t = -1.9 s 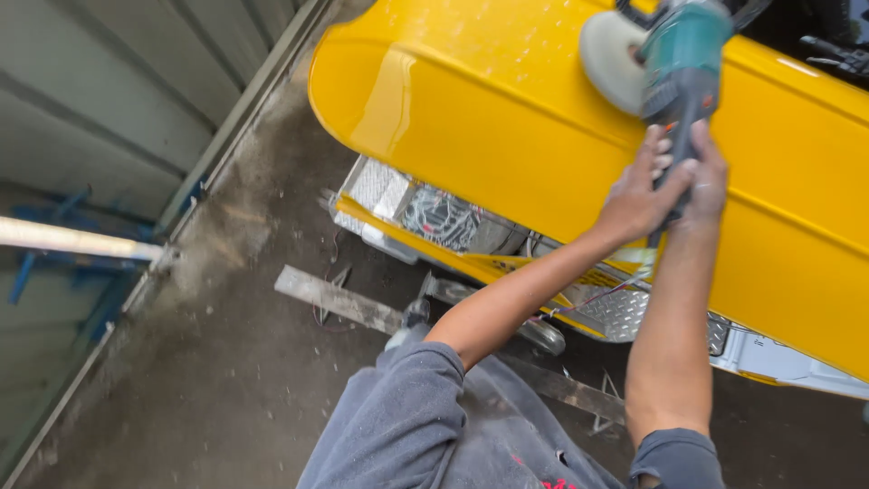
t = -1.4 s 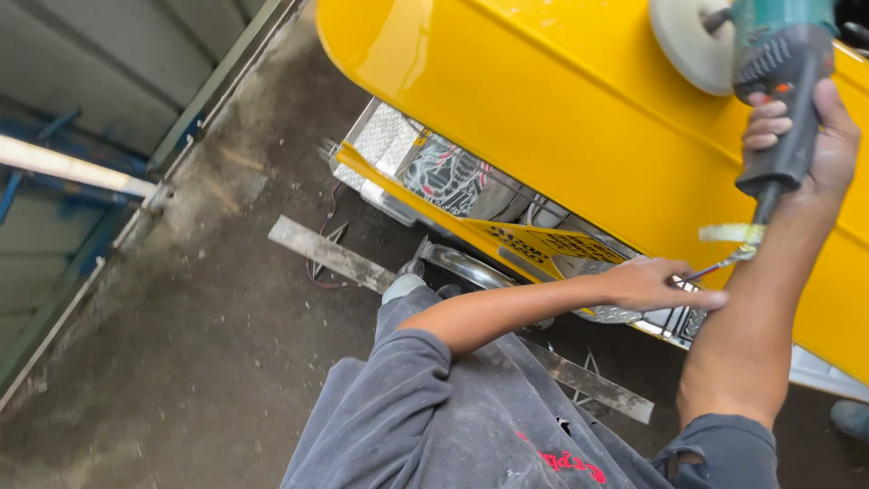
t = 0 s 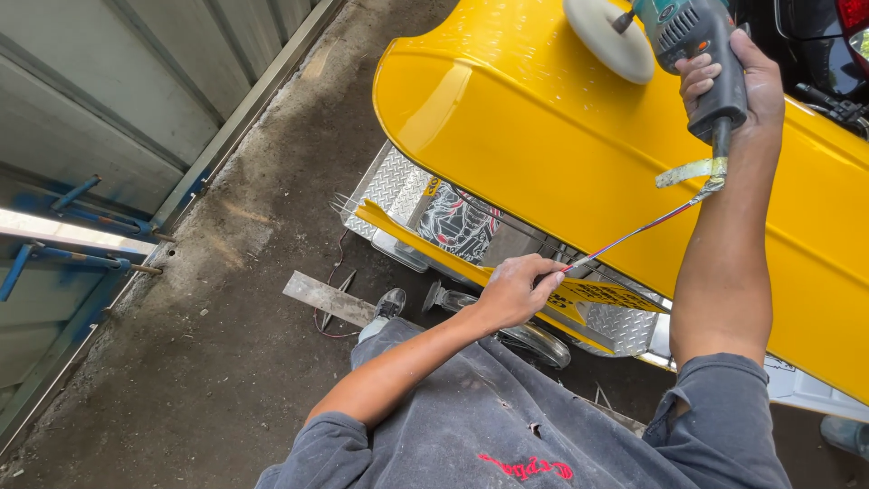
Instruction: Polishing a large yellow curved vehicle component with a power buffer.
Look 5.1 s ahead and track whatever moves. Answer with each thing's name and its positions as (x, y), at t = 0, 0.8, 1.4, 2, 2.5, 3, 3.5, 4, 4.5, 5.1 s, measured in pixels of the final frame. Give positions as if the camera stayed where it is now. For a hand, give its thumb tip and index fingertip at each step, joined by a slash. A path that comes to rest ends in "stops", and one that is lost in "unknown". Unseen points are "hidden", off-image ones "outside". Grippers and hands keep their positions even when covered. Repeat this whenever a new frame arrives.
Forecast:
teal and black power buffer with cord: (683, 30) (659, 34) (704, 92) (666, 78) (664, 50) (666, 40) (738, 78) (694, 55) (661, 48) (714, 84)
left hand: (561, 276)/(564, 270) (552, 286)/(554, 281) (564, 316)/(566, 312) (572, 216)/(576, 171) (588, 100)/(611, 68) (633, 79)/(605, 56) (686, 112)/(669, 92) (654, 92)/(635, 76) (616, 86)/(595, 66) (661, 111)/(646, 93)
right hand: (745, 35)/(689, 64) (710, 39)/(656, 70) (736, 117)/(692, 129) (661, 106)/(631, 109) (641, 88)/(612, 87) (646, 90)/(621, 84) (705, 118)/(684, 108) (671, 101)/(647, 95) (633, 97)/(610, 88) (678, 120)/(656, 108)

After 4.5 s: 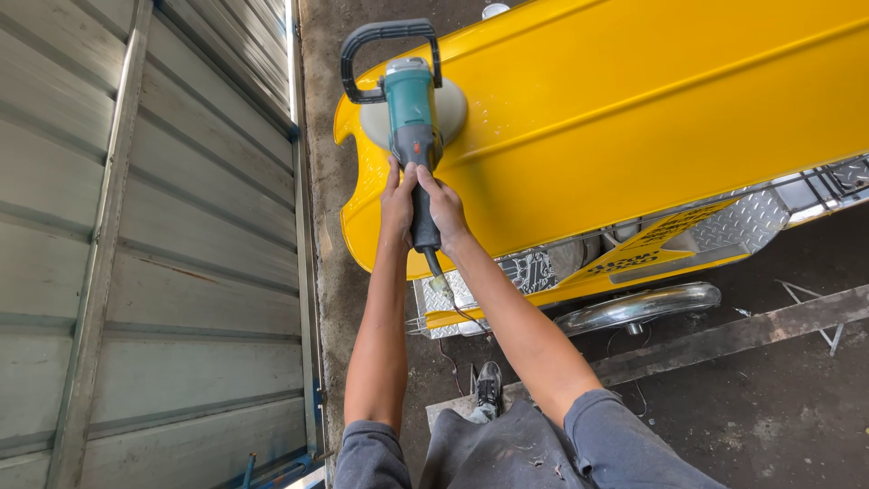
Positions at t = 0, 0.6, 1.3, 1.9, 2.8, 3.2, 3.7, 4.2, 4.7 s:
teal and black power buffer with cord: (411, 117) (472, 96) (418, 130) (459, 110) (404, 132) (444, 114) (476, 97) (438, 113) (409, 120)
left hand: (412, 166)/(396, 157) (459, 147)/(447, 135) (421, 187)/(405, 176) (459, 162)/(444, 156) (414, 188)/(392, 179) (442, 168)/(425, 161) (471, 155)/(451, 145) (436, 170)/(417, 160) (414, 173)/(398, 167)
right hand: (423, 169)/(408, 173) (470, 149)/(454, 149) (432, 183)/(413, 188) (472, 164)/(455, 167) (427, 188)/(409, 190) (454, 172)/(436, 174) (484, 158)/(459, 157) (452, 170)/(427, 174) (429, 173)/(409, 180)

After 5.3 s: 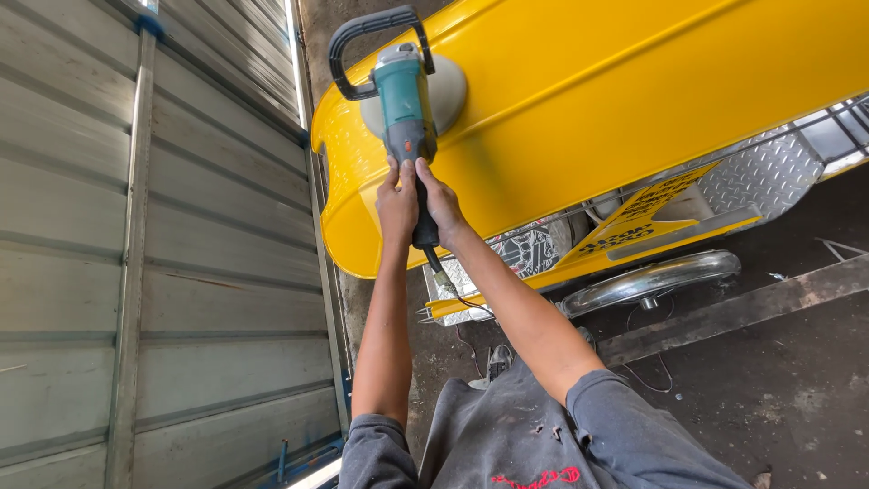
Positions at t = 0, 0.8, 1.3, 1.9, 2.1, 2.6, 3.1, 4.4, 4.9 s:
teal and black power buffer with cord: (405, 109) (436, 76) (428, 95) (378, 154) (392, 160) (490, 181) (494, 229) (546, 144) outside
left hand: (408, 164)/(393, 161) (430, 120)/(437, 135) (437, 134)/(424, 138) (394, 200)/(378, 192) (398, 217)/(391, 205) (434, 261)/(441, 244) (552, 409)/(549, 399) (404, 242)/(417, 233) outside
right hand: (423, 160)/(400, 168) (444, 118)/(425, 132) (449, 135)/(429, 140) (396, 200)/(379, 207) (402, 217)/(389, 221) (481, 191)/(483, 190) (486, 200)/(485, 203) (540, 86)/(528, 86) (419, 67)/(421, 56)

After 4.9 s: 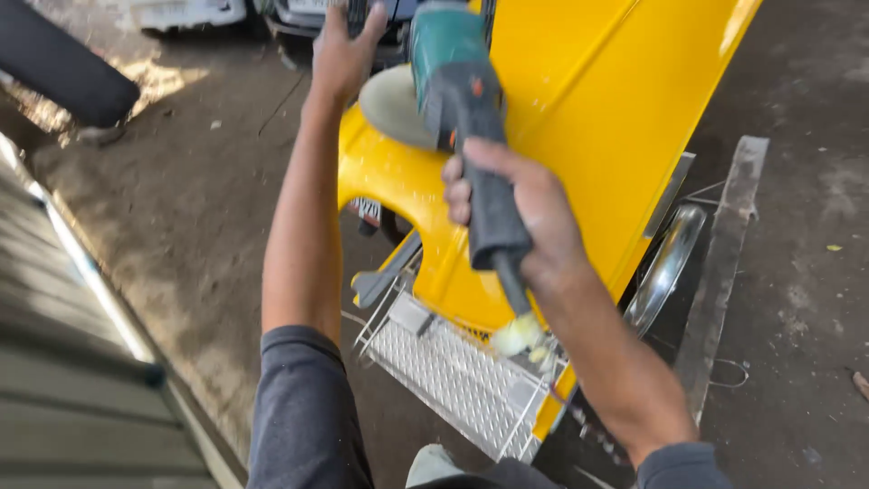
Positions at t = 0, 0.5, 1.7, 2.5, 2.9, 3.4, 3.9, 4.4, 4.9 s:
teal and black power buffer with cord: (455, 88) (465, 53) outside outside outside (526, 14) (505, 151) (412, 255) (416, 225)
left hand: (379, 11)/(358, 12) outside outside outside outside outside outside (351, 160)/(364, 152) (358, 150)/(368, 139)
right hand: (479, 137)/(459, 142) (456, 187)/(445, 179) (544, 7)/(538, 17) (522, 39)/(520, 47) (511, 89)/(509, 91) (471, 151)/(478, 145) (437, 299)/(451, 270) (355, 388)/(373, 350) (370, 325)/(386, 296)

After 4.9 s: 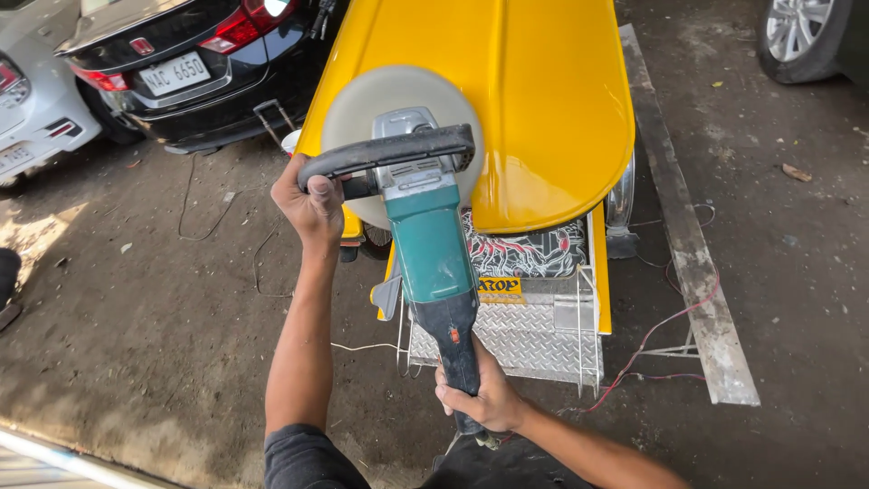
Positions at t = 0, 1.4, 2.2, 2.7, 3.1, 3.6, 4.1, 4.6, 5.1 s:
teal and black power buffer with cord: (430, 244) (598, 218) (593, 148) (473, 172) (498, 121) (475, 125) (463, 109) (509, 95) (487, 97)
left hand: (321, 186)/(331, 180) (568, 195)/(552, 125) (522, 59)/(501, 52) (361, 117)/(374, 122) (379, 4)/(393, 52) (358, 25)/(369, 73) (344, 5)/(354, 68) outside/(399, 35) outside/(376, 42)
right hand: (440, 390)/(439, 346) (496, 307)/(503, 300) (543, 287)/(554, 253) (500, 314)/(499, 283) (512, 277)/(514, 251) (508, 272)/(504, 243) (500, 233)/(492, 216) (524, 239)/(523, 217) (516, 225)/(512, 207)

